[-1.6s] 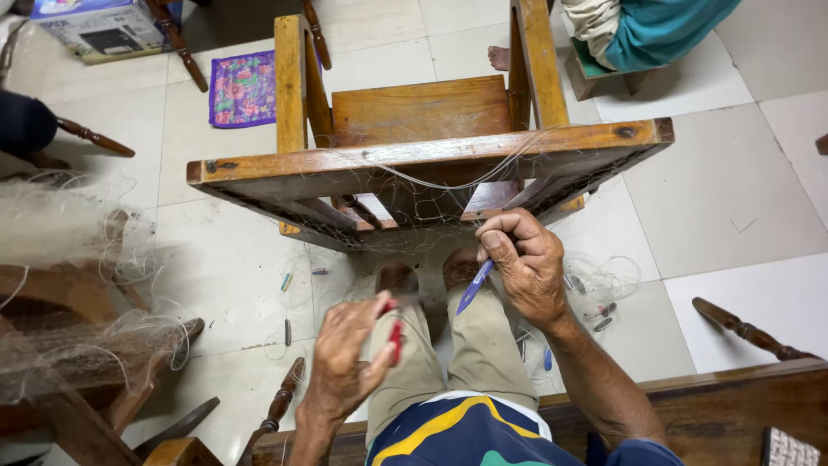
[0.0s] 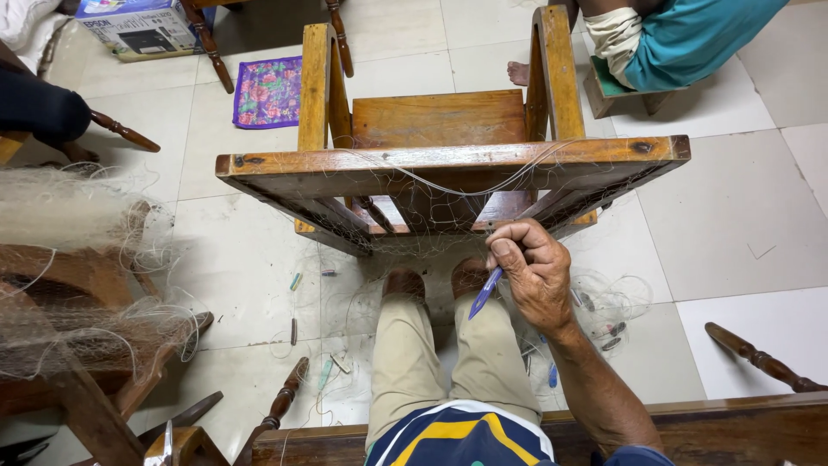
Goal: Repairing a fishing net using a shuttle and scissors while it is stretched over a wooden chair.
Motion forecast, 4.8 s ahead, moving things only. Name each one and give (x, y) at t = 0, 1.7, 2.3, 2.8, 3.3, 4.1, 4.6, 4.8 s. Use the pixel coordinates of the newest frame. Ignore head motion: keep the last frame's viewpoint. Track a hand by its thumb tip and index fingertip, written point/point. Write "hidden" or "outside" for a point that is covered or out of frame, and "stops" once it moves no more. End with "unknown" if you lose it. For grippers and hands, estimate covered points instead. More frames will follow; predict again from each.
blue netting shuttle: (485, 293) (483, 293) (480, 295) (469, 292) (448, 282) (324, 354) (424, 332) (409, 298)

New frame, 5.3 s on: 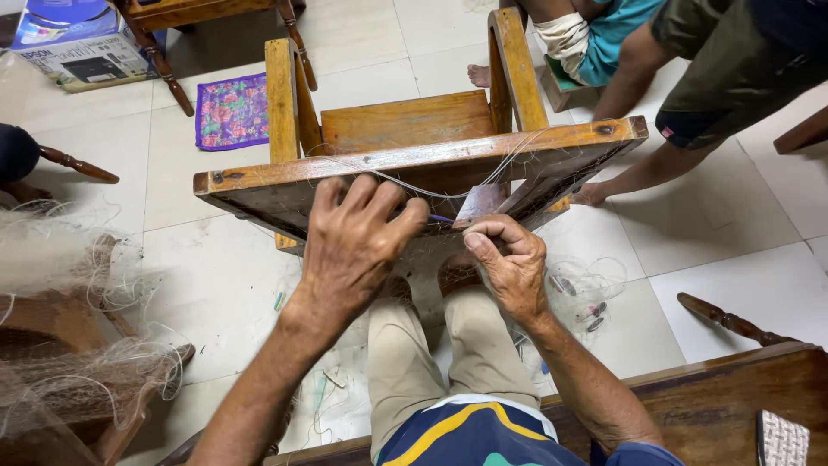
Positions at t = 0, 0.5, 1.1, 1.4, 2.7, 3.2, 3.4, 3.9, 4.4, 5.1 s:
blue netting shuttle: (435, 219) (450, 227) (491, 258) (495, 271) (467, 344) (411, 233) (417, 219) (412, 230) (398, 233) (435, 244)
clear fishing net with white cord: (448, 215) (451, 215) (455, 219) (451, 222) (449, 195) (454, 198) (461, 200) (456, 208) (454, 216) (462, 219)
left hand: (414, 210)/(412, 210) (429, 210)/(429, 213) (478, 255)/(479, 232) (490, 265)/(484, 266) (480, 341)/(485, 332) (431, 222)/(427, 202) (445, 208)/(443, 197) (442, 217)/(448, 224) (430, 220)/(438, 230) (473, 245)/(467, 236)
right hand: (468, 232)/(467, 232) (473, 234)/(471, 236) (465, 240)/(465, 245) (465, 246)/(465, 248) (487, 243)/(463, 243) (474, 242)/(464, 244) (477, 248)/(467, 252) (482, 255)/(472, 261) (489, 254)/(476, 258) (482, 261)/(472, 264)

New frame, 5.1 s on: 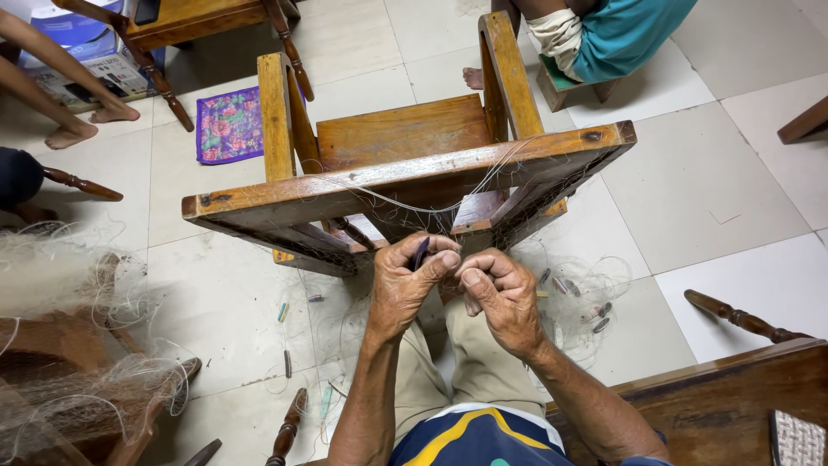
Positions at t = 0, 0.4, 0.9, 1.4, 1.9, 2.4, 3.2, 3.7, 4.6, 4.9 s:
blue netting shuttle: (420, 254) (416, 254) (415, 255) (421, 260) (416, 260) (399, 255) (375, 291) (372, 389) (484, 362) (485, 380)
clear fishing net with white cord: (446, 228) (447, 229) (445, 229) (443, 229) (443, 229) (436, 227) (440, 215) (426, 184) (450, 174) (441, 173)
left hand: (458, 253)/(453, 245) (453, 247)/(452, 252) (444, 241)/(448, 248) (456, 251)/(457, 253) (449, 246)/(447, 257) (430, 241)/(430, 253) (398, 270)/(385, 244) (385, 372)/(400, 332) (383, 258)/(372, 182) (453, 176)/(434, 151)
right hand: (468, 269)/(458, 272) (464, 269)/(456, 274) (461, 267)/(453, 273) (457, 270)/(451, 279) (454, 272)/(448, 277) (446, 276)/(440, 283) (443, 279)/(434, 281) (458, 309)/(459, 269) (486, 364)/(461, 354) (475, 381)/(458, 363)

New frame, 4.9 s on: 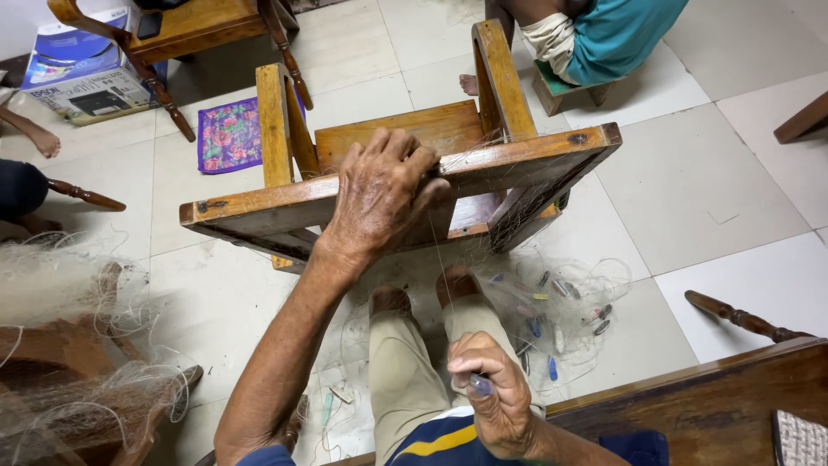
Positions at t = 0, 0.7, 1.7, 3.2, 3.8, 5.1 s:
blue netting shuttle: (480, 384) (548, 337) (558, 291) (481, 220) (475, 205) (502, 224)
clear fishing net with white cord: (435, 181) (420, 196) (421, 217) (414, 227) (419, 230) (418, 221)
left hand: (447, 184)/(428, 160) (412, 185)/(408, 192) (413, 214)/(411, 213) (398, 220)/(410, 220) (403, 222)/(412, 229) (413, 215)/(415, 226)
right hand: (470, 385)/(454, 368) (528, 345)/(509, 334) (549, 309)/(547, 289) (453, 226)/(445, 200) (453, 214)/(440, 188) (475, 228)/(467, 231)

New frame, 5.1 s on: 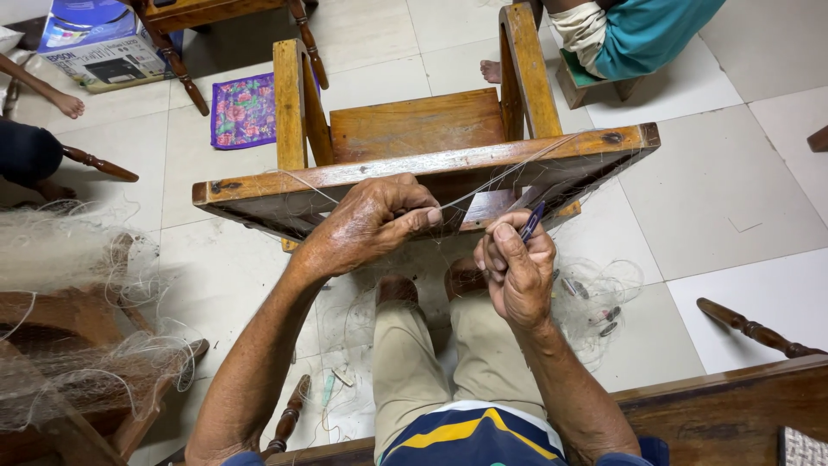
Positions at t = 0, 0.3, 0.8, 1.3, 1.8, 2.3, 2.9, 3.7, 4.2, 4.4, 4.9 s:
blue netting shuttle: (530, 225) (530, 229) (530, 227) (515, 247) (469, 241) (470, 239) (460, 242) (477, 226) (466, 224) (465, 224) (450, 229)
right hand: (501, 227)/(492, 230) (500, 231)/(490, 234) (500, 227)/(490, 230) (506, 253)/(497, 233) (476, 252)/(471, 246) (474, 253)/(468, 246) (464, 256)/(460, 249) (479, 239)/(474, 230) (467, 237)/(466, 228) (470, 234)/(468, 222) (461, 234)/(465, 222)

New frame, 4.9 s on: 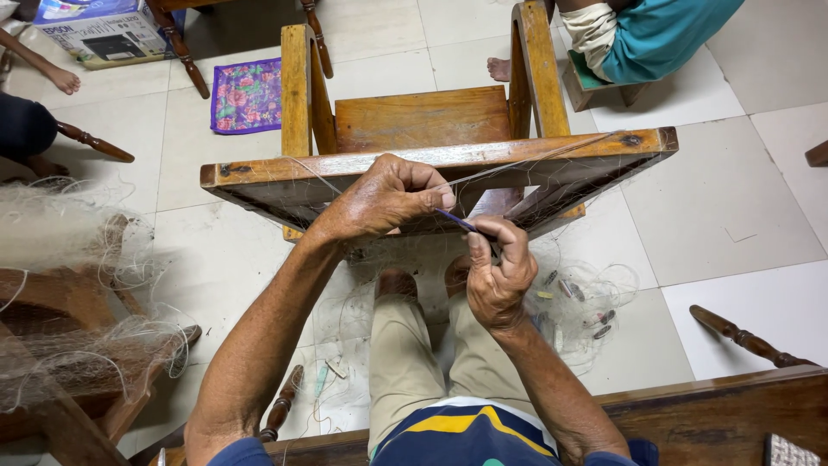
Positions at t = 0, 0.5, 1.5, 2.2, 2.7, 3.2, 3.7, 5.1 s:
blue netting shuttle: (463, 224) (469, 220) (494, 217) (592, 287) (476, 292) (454, 283) (461, 265) (520, 366)
right hand: (474, 230)/(479, 218) (471, 229)/(476, 194) (502, 215)/(497, 205) (615, 301)/(618, 289) (491, 270)/(483, 259) (464, 260)/(456, 254) (472, 253)/(473, 250) (521, 387)/(533, 377)

